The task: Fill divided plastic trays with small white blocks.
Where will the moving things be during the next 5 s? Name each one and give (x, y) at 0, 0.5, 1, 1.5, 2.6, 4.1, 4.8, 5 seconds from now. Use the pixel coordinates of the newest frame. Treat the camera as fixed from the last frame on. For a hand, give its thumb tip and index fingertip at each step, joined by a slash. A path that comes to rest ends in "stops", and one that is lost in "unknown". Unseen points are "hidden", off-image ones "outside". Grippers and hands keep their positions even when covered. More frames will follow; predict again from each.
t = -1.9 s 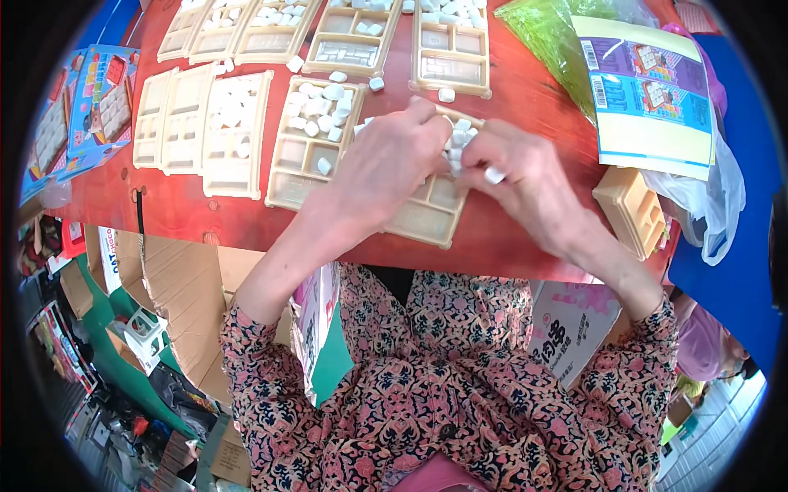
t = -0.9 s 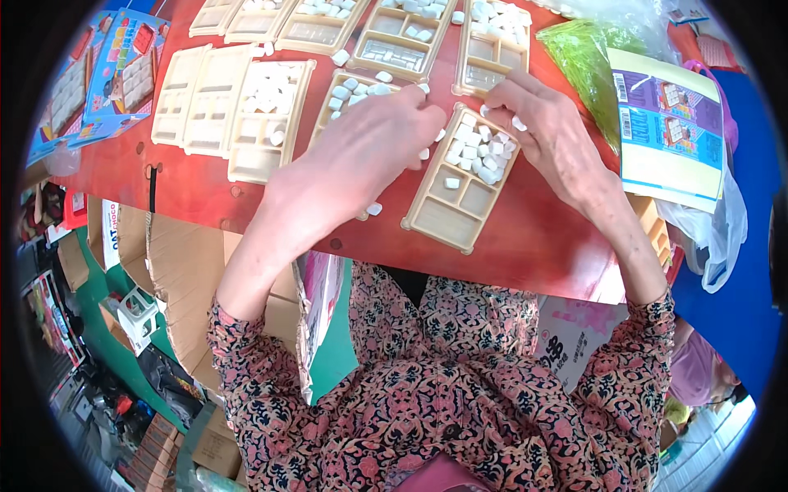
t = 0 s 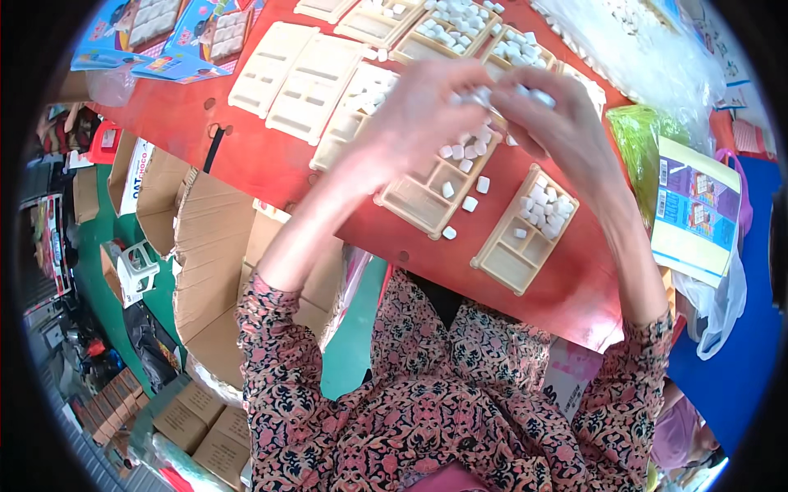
small white block: (542, 97) (351, 11) hidden hidden hidden hidden hidden hidden
left hand: (482, 111)/(490, 102) (339, 43)/(343, 33) (319, 50)/(321, 40) (320, 42)/(323, 27) (280, 38)/(280, 32) (304, 54)/(293, 29) (303, 54)/(263, 21) (307, 60)/(287, 30)
right hand: (494, 98)/(490, 105) (323, 21)/(337, 13) (341, 27)/(341, 31) (384, 39)/(385, 39) (387, 48)/(392, 49) (321, 5)/(317, 3) (286, 17)/(278, 8) outside

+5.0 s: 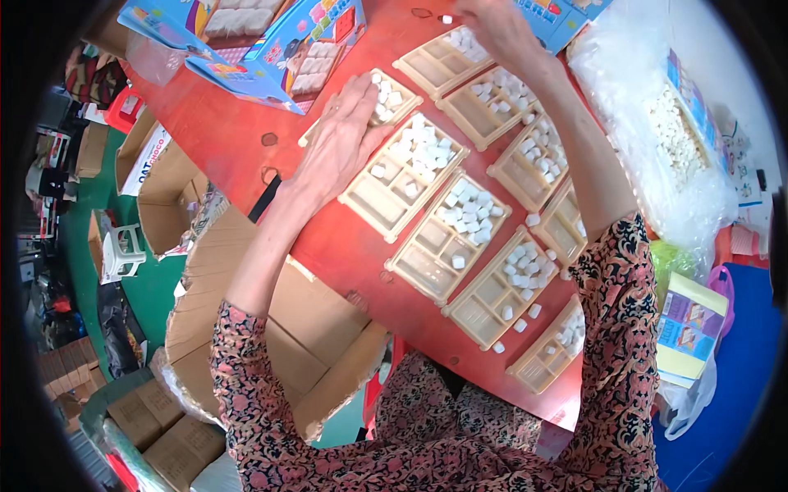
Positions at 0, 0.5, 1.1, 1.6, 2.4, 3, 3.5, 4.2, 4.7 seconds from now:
left hand: (388, 129)/(373, 84) (389, 129)/(375, 84) (394, 127)/(367, 70) (380, 118)/(374, 76) (401, 192)/(417, 168) (447, 211)/(458, 205) (410, 150)/(417, 133) (387, 115)/(375, 70) (424, 98)/(430, 77)
right hand: (469, 20)/(461, 15) (476, 15)/(474, 12) (385, 73)/(382, 59) (620, 146)/(611, 134) (587, 134)/(579, 129) (519, 113)/(533, 105) (526, 105)/(525, 97) (469, 52)/(469, 41) (495, 99)/(493, 90)

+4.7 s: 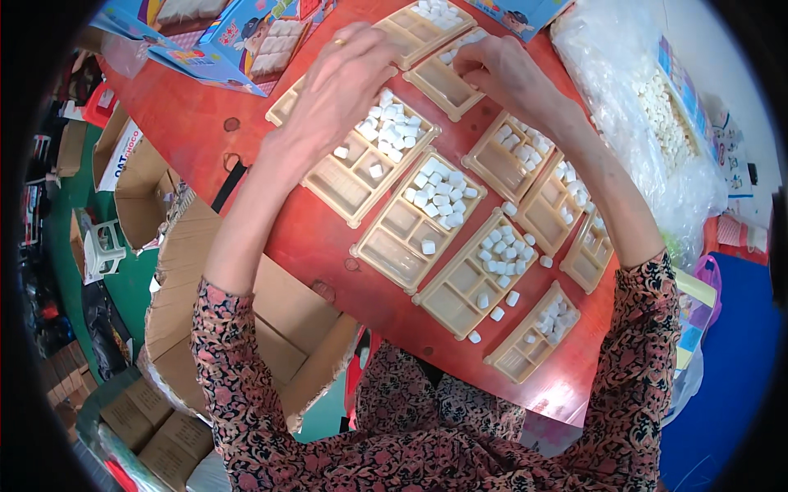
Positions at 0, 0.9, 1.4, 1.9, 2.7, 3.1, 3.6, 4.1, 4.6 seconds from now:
left hand: (389, 75)/(395, 52) (448, 66)/(448, 56) (437, 65)/(439, 62) (407, 3)/outside (422, 7)/(423, 6) (453, 34)/(457, 31) (457, 49)/(457, 47) (435, 66)/(434, 56) (488, 88)/(484, 85)
right hand: (467, 75)/(465, 66) outside (455, 7)/(454, 7) (452, 4)/outside (450, 7)/outside (475, 50)/(469, 48) (491, 59)/(489, 56) (499, 77)/(500, 73) (533, 135)/(532, 104)

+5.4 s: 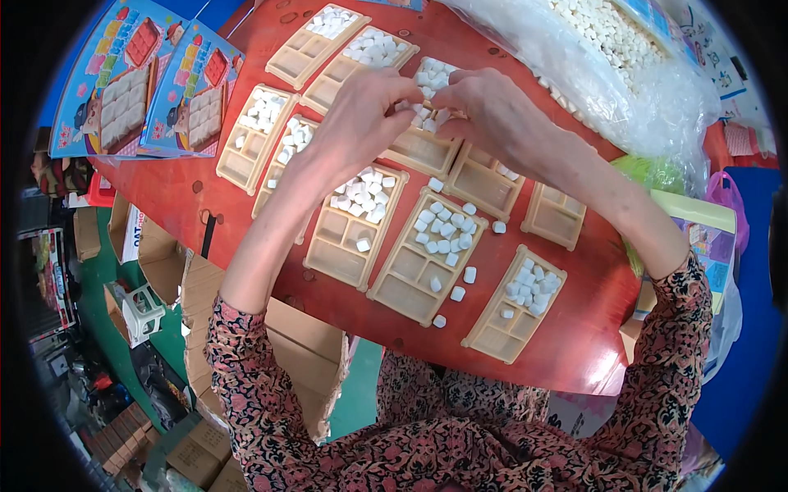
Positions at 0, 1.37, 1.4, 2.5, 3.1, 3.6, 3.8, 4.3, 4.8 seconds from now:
handful of small white blocks: (426, 118) (351, 59) (322, 54) hidden hidden hidden hidden hidden hidden
left hand: (412, 112)/(416, 99) (361, 70)/(368, 67) (332, 71)/(339, 67) (254, 105)/(265, 88) (262, 123)/(267, 86) (258, 135)/(256, 123) (262, 137)/(259, 128) (275, 129)/(280, 107) (333, 177)/(316, 123)
right hand: (452, 125)/(448, 108) (395, 82)/(390, 69) (361, 75)/(357, 61) (277, 93)/(269, 93) (314, 87)/(296, 86) (292, 88)/(294, 78) (292, 111)/(290, 98) (319, 116)/(330, 109) (341, 141)/(335, 123)

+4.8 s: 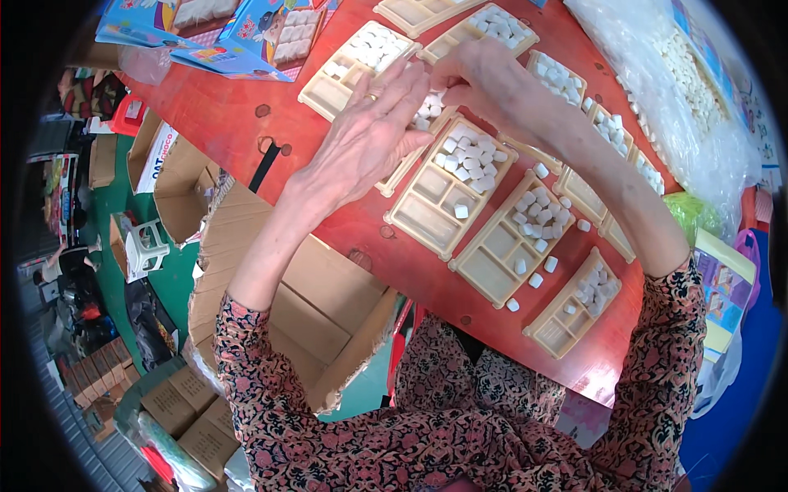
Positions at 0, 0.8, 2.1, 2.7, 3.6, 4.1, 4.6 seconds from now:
left hand: (426, 133)/(420, 72) (411, 152)/(410, 86) (409, 167)/(399, 105) (338, 133)/(338, 120) (333, 100)/(323, 85) (355, 131)/(363, 120) (357, 119)/(363, 114)
right hand: (445, 99)/(445, 78) (431, 100)/(435, 98) (422, 91)/(428, 89) (478, 131)/(478, 120) (336, 43)/(332, 35) (560, 182)/(568, 188) (540, 230)/(546, 227)

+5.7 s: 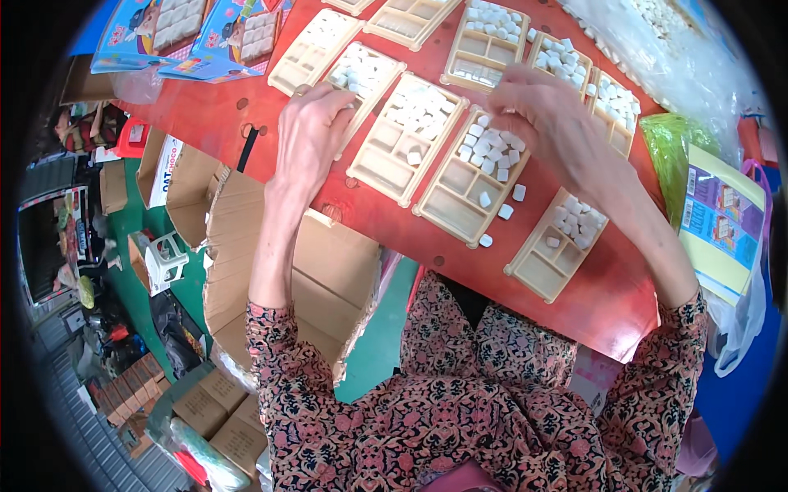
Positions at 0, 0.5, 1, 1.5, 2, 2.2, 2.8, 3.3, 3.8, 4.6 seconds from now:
left hand: (345, 111)/(350, 96) (343, 97)/(343, 97) (555, 202)/(557, 198) (557, 212)/(566, 207) (554, 266)/(585, 190) (579, 209)/(592, 130) (568, 104)/(576, 53) (548, 87)/(553, 36) (537, 97)/(544, 48) (535, 106)/(535, 76)
right hand: (502, 104)/(504, 96) (520, 134)/(522, 124) (603, 208)/(592, 180) (591, 213)/(589, 207) (637, 159)/(639, 147) (615, 123)/(634, 98) (578, 121)/(603, 82) (566, 102)/(585, 60) (553, 108)/(564, 65) (622, 3)/(616, 4)

